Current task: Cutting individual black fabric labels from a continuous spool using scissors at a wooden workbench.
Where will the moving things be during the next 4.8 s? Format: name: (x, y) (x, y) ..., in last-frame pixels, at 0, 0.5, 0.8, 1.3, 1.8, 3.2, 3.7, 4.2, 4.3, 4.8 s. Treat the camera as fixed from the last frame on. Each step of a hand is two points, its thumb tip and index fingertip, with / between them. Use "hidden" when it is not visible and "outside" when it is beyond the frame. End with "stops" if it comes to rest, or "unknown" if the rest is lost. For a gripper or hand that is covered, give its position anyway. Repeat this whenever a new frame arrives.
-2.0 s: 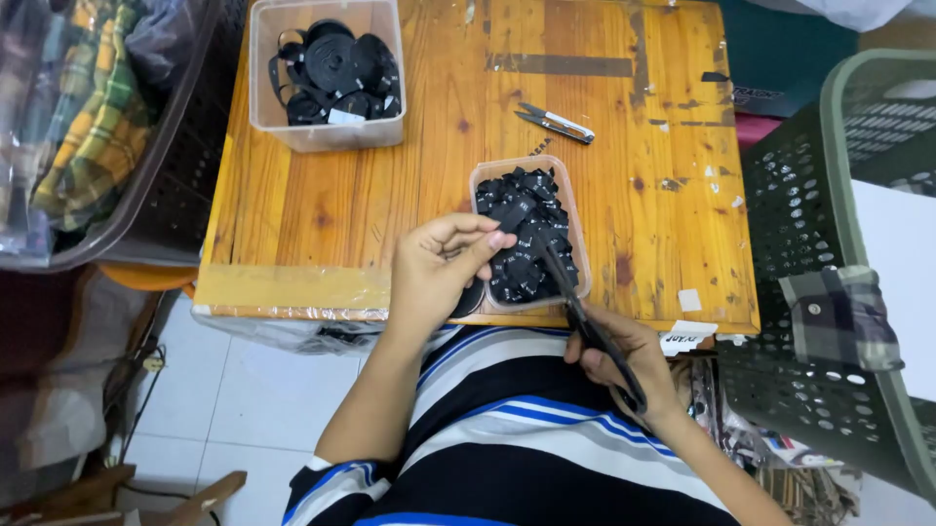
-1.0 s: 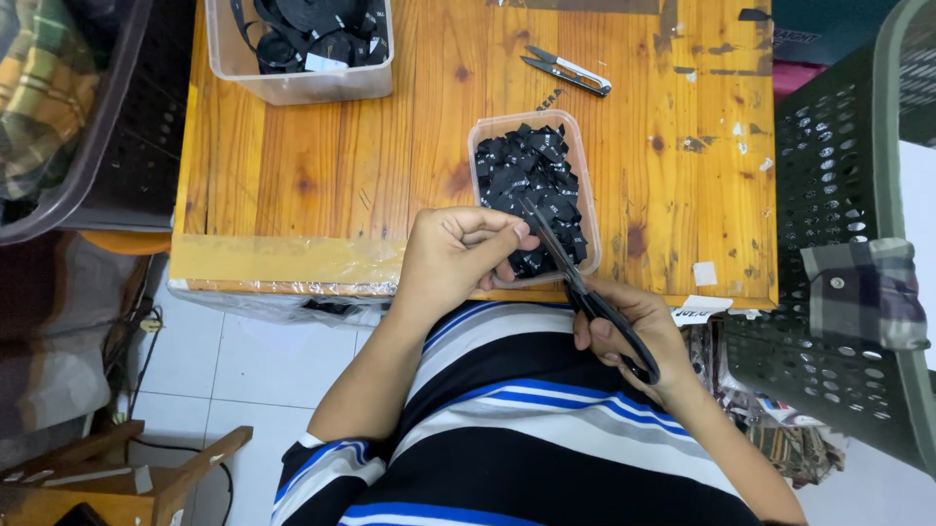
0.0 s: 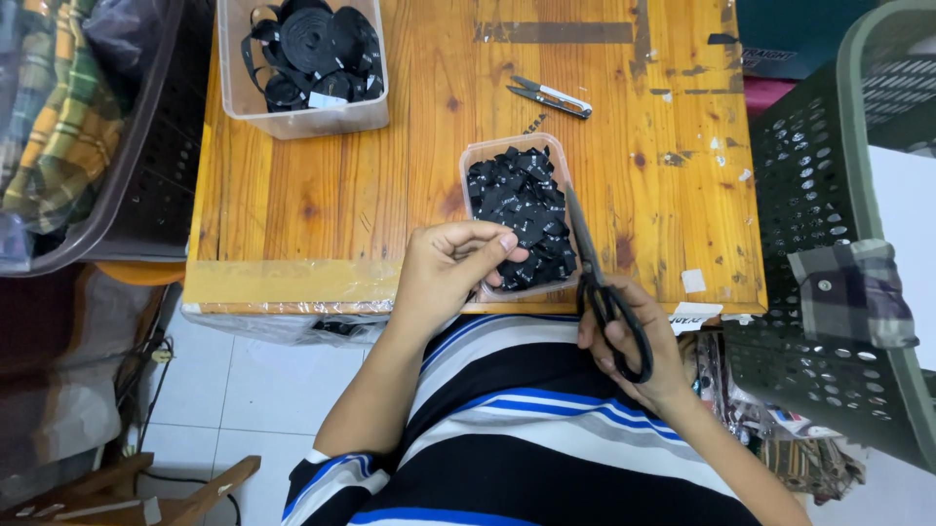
large black scissors: (597, 281) (578, 302) (574, 314) (568, 311) (573, 311) (573, 305) stops
black label strip: (521, 234) (514, 226) (502, 226) (501, 230) (507, 231) (512, 229) (519, 233) (524, 238) stops
left hand: (514, 243)/(519, 233) (511, 248)/(509, 218) (509, 237)/(504, 207) (510, 240)/(510, 217) (516, 245)/(515, 224) (507, 239)/(511, 228) (513, 244)/(519, 231) (516, 251)/(525, 235) stops
right hand: (608, 322)/(592, 279) (614, 360)/(577, 301) (575, 362)/(568, 305) (567, 353)/(562, 302) (570, 350)/(564, 299) (591, 341)/(571, 304) (590, 332)/(567, 301) (592, 318)/(575, 299) (591, 319)/(577, 299) (589, 335)/(572, 299)

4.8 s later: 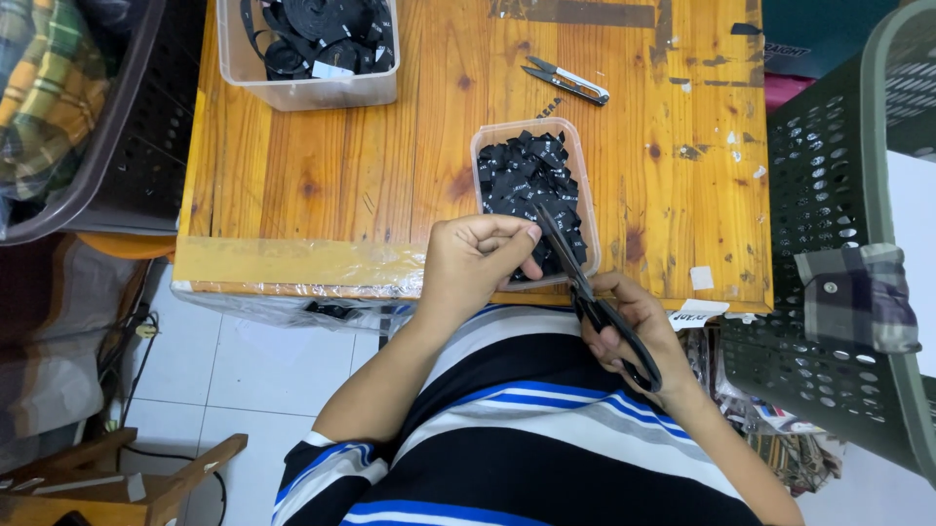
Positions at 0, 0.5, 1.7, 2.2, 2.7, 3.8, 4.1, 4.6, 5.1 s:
large black scissors: (586, 294) (594, 293) (585, 302) (583, 300) (588, 291) (598, 211) (615, 211) (592, 295) (581, 290)
black label strip: (541, 225) (549, 224) (537, 221) (533, 220) (536, 216) (540, 258) (533, 257) (502, 236) (514, 241)
left hand: (536, 235)/(544, 228) (536, 235)/(546, 233) (533, 232)/(538, 229) (530, 229)/(535, 226) (522, 222)/(533, 217) (529, 266)/(534, 253) (522, 261)/(529, 259) (482, 242)/(491, 235) (500, 250)/(511, 246)
right hand: (601, 330)/(583, 291) (625, 332)/(582, 286) (593, 321)/(577, 296) (588, 320)/(575, 299) (593, 319)/(584, 294) (550, 251)/(583, 194) (597, 263)/(591, 193) (621, 336)/(568, 299) (602, 322)/(553, 288)

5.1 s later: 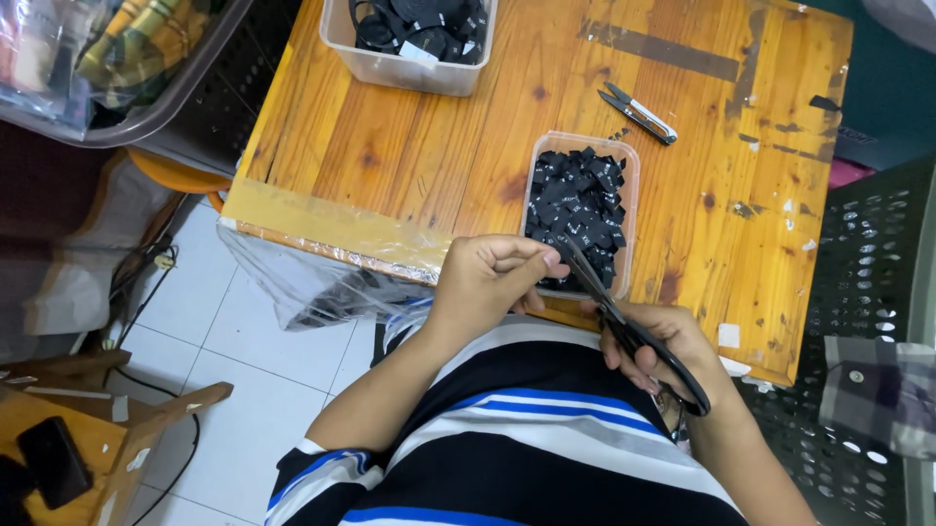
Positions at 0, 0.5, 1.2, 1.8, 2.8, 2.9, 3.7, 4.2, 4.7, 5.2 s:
large black scissors: (617, 316) (608, 310) (610, 308) (652, 243) (621, 324) (620, 322) (611, 316) (655, 265) (684, 252) (669, 342)
black label strip: (565, 253) (557, 246) (558, 245) (578, 276) (570, 250) (569, 252) (566, 253) (585, 284) (599, 282) (576, 256)
left hand: (550, 258)/(560, 257) (549, 251)/(556, 249) (547, 249)/(556, 251) (575, 292)/(574, 282) (564, 261)/(569, 257) (565, 264)/(570, 260) (561, 258)/(565, 255) (580, 291)/(569, 271) (589, 294)/(591, 284) (566, 262)/(574, 257)
right hand: (635, 351)/(587, 308) (606, 332)/(581, 299) (603, 330)/(586, 294) (583, 270)/(620, 230) (610, 360)/(596, 315) (608, 355)/(594, 313) (599, 333)/(587, 305) (588, 312)/(619, 257) (616, 278)/(651, 241) (653, 389)/(629, 341)

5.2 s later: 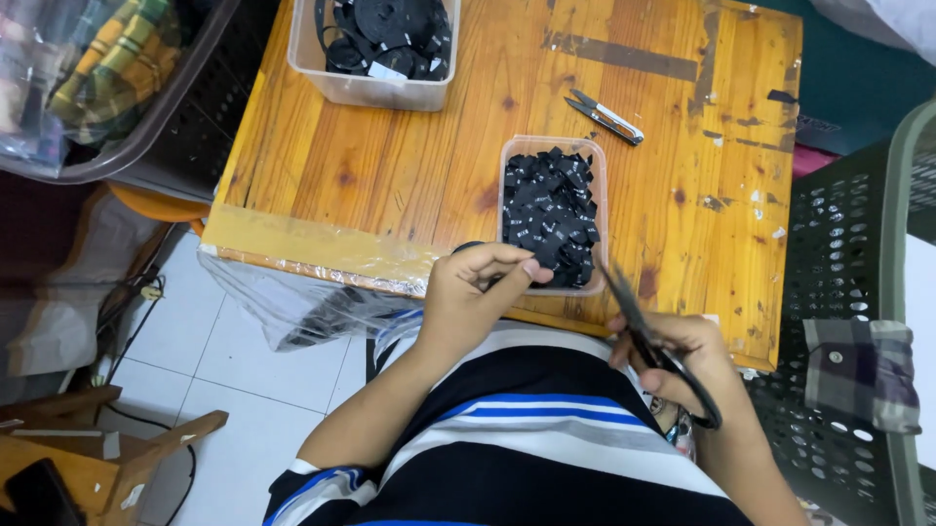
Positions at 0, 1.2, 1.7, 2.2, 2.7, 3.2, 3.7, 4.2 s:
large black scissors: (643, 336) (599, 315) (636, 270) (648, 246) (619, 330) (620, 332) (604, 321) (593, 311)
black label strip: (547, 259) (545, 260) (564, 276) (574, 280) (548, 255) (545, 249) (544, 258) (539, 256)
left hand: (538, 265)/(545, 260) (543, 271)/(553, 259) (558, 279)/(562, 279) (555, 294)/(560, 283) (540, 268)/(546, 261) (539, 260)/(543, 251) (544, 268)/(545, 256) (539, 265)/(539, 250)
right hand: (631, 383)/(607, 338) (587, 333)/(572, 310) (582, 302)/(604, 254) (598, 274)/(623, 232) (604, 367)/(586, 324) (604, 361)/(583, 321) (585, 338)/(572, 310) (583, 325)/(566, 306)

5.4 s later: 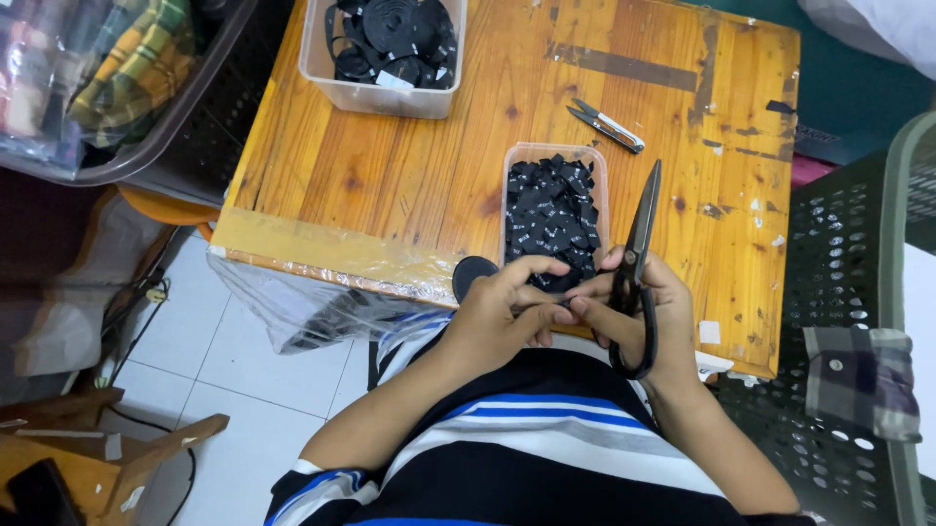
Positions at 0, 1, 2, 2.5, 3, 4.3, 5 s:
large black scissors: (633, 267) (613, 336) (595, 321) (594, 320) (594, 318) (590, 283) (604, 311)
black label strip: (563, 298) (551, 263) (538, 265) (539, 264) (540, 265) (521, 302) (567, 316)
left hand: (569, 312)/(571, 272) (542, 270)/(548, 265) (543, 271)/(541, 259) (545, 272)/(546, 261) (540, 269)/(541, 258) (516, 307)/(521, 272) (552, 329)/(570, 313)
right hand: (575, 306)/(604, 266) (596, 360)/(586, 323) (577, 337)/(569, 311) (578, 337)/(568, 311) (575, 337)/(569, 312) (523, 306)/(560, 257) (550, 337)/(574, 288)

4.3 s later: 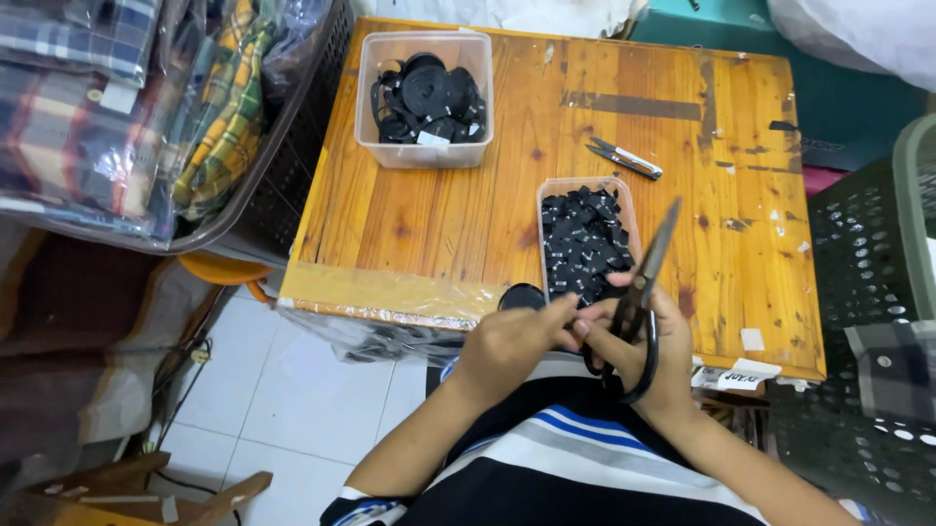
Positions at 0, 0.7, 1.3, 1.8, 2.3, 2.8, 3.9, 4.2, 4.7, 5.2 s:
large black scissors: (638, 300) (653, 325) (678, 316) (673, 314) (705, 311) (734, 311) (700, 308) (712, 275) (653, 274) (756, 316)
black label spool: (521, 300) (521, 300) (529, 312) (519, 309) (424, 250) (421, 244) (436, 243) stops
black label strip: (576, 323) (621, 331) (608, 326) (602, 329) (540, 280) (543, 283) (604, 334) (614, 323) (603, 301) (595, 295)
clear tub of cut labels: (588, 243) (588, 243) (588, 243) (588, 243) (588, 243) (588, 243) (588, 243) (588, 243) (598, 246) (603, 278)
left hand: (573, 327)/(576, 294) (611, 343)/(627, 327) (551, 324)/(538, 257) (533, 347)/(524, 291) (453, 264)/(429, 211) (438, 258)/(434, 220) (636, 364)/(647, 314) (633, 345)/(629, 323) (607, 316)/(607, 302) (595, 303)/(599, 298)
right hand: (578, 326)/(606, 279) (604, 354)/(622, 306) (632, 335)/(651, 300) (622, 334)/(653, 293) (659, 317)/(686, 293) (689, 312)/(719, 291) (648, 331)/(676, 288) (664, 292)/(680, 258) (631, 293)/(658, 262) (703, 332)/(742, 301)

